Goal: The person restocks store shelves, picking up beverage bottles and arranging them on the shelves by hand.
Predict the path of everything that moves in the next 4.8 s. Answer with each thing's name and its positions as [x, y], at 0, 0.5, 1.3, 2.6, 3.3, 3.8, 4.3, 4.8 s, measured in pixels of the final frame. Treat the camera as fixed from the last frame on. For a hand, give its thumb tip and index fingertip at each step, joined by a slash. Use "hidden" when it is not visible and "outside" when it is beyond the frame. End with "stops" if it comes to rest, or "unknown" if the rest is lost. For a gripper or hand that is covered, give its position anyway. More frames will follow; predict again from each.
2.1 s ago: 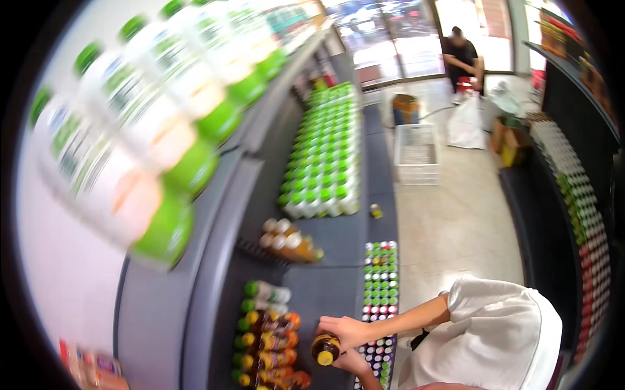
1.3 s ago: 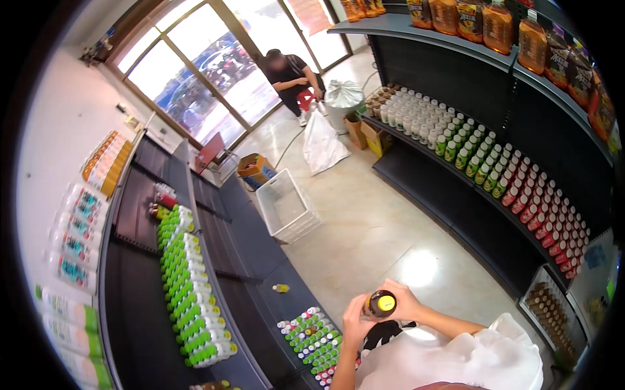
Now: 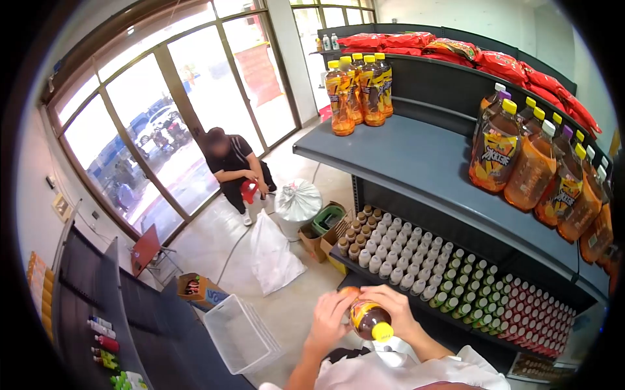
yellow-capped iced tea bottle: [367, 317] [408, 167] [371, 93] [374, 101] stops
left hand: [356, 311]/[354, 286] [378, 180]/[371, 150] [333, 133]/[331, 114] [361, 318]/[364, 315] outside outside unknown
right hand: [361, 315]/[364, 293] [387, 189]/[412, 148] [356, 105]/[369, 92] outside outside unknown

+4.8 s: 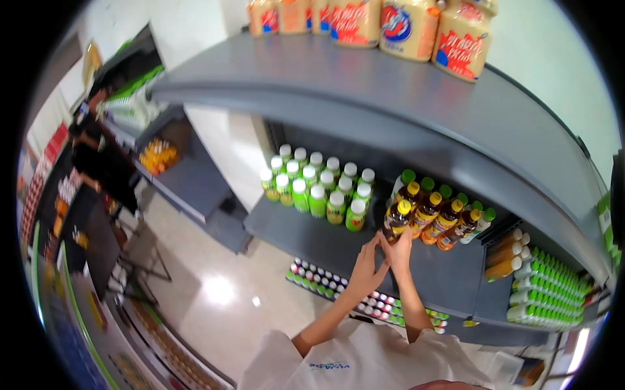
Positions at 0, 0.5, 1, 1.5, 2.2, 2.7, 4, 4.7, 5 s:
yellow-capped iced tea bottle: [396, 220] [413, 273] [430, 358] outside hidden hidden hidden hidden hidden
left hand: [389, 259]/[378, 234] [420, 285]/[417, 258] [430, 369]/[444, 345] outside unknown
right hand: [382, 233]/[398, 222] [399, 277]/[414, 268] [416, 348]/[436, 346] outside unknown

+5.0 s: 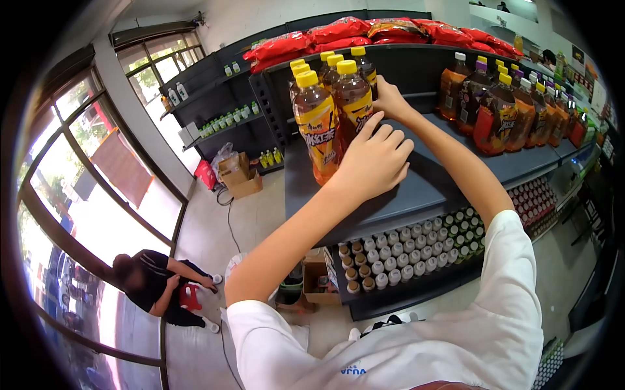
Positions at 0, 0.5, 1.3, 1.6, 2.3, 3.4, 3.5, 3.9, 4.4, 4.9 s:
yellow-capped iced tea bottle: [354, 104] [356, 117] [354, 117] [355, 113] [357, 118] stops
left hand: [401, 162]/[398, 146] [334, 178]/[305, 162] [340, 172]/[311, 155] [337, 181]/[310, 154] [445, 205]/[454, 173] [488, 280]/[483, 281] [505, 275]/[500, 275] [508, 282]/[504, 282] [553, 288]/[549, 288] unknown
right hand: [358, 103]/[372, 83] [368, 159]/[372, 135] [360, 157]/[369, 134] [364, 161]/[373, 135] [483, 280]/[455, 271] [506, 334]/[503, 337] [493, 352]/[490, 355] [503, 360]/[496, 362] [526, 369]/[521, 371] unknown

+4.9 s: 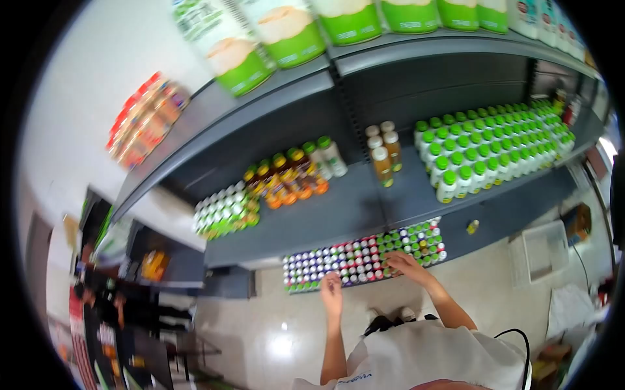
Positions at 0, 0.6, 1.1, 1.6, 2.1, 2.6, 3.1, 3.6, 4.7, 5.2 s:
yellow-capped iced tea bottle: [309, 172] [307, 170] [332, 209] [458, 325] [526, 332] [575, 339] hidden hidden hidden hidden
left hand: [335, 278]/[334, 274] [318, 197]/[309, 182] [357, 223]/[352, 207] [443, 330]/[459, 318] [508, 340]/[521, 332] [561, 340]/[572, 332] unknown
right hand: [388, 259]/[383, 254] [307, 184]/[320, 164] [329, 226]/[340, 205] [444, 334]/[471, 328] [523, 332]/[535, 335] [575, 331]/[578, 336] unknown

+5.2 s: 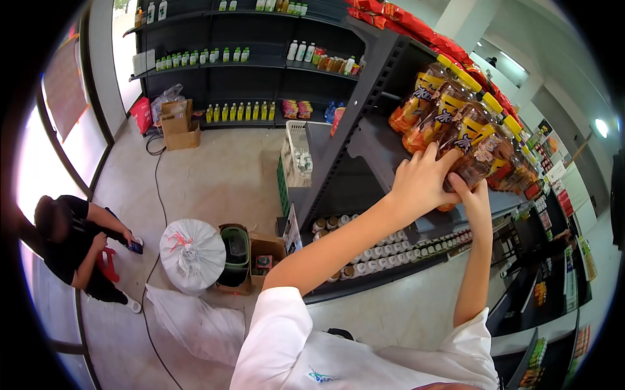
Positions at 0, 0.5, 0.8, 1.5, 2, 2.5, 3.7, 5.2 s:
yellow-capped iced tea bottle: [477, 161] [475, 165] [481, 157] [518, 194] [531, 181] [504, 136] [493, 134] hidden
left hand: [454, 195]/[453, 154] [453, 195]/[454, 152] [450, 193]/[450, 148] [473, 224]/[482, 190] [493, 199]/[504, 166] [474, 142]/[510, 122] [468, 168]/[488, 140] unknown
right hand: [451, 172]/[452, 163] [450, 170]/[449, 161] [447, 170]/[447, 160] [475, 211]/[480, 192] [500, 194]/[505, 170] [469, 136]/[463, 122] [455, 144]/[454, 126] unknown

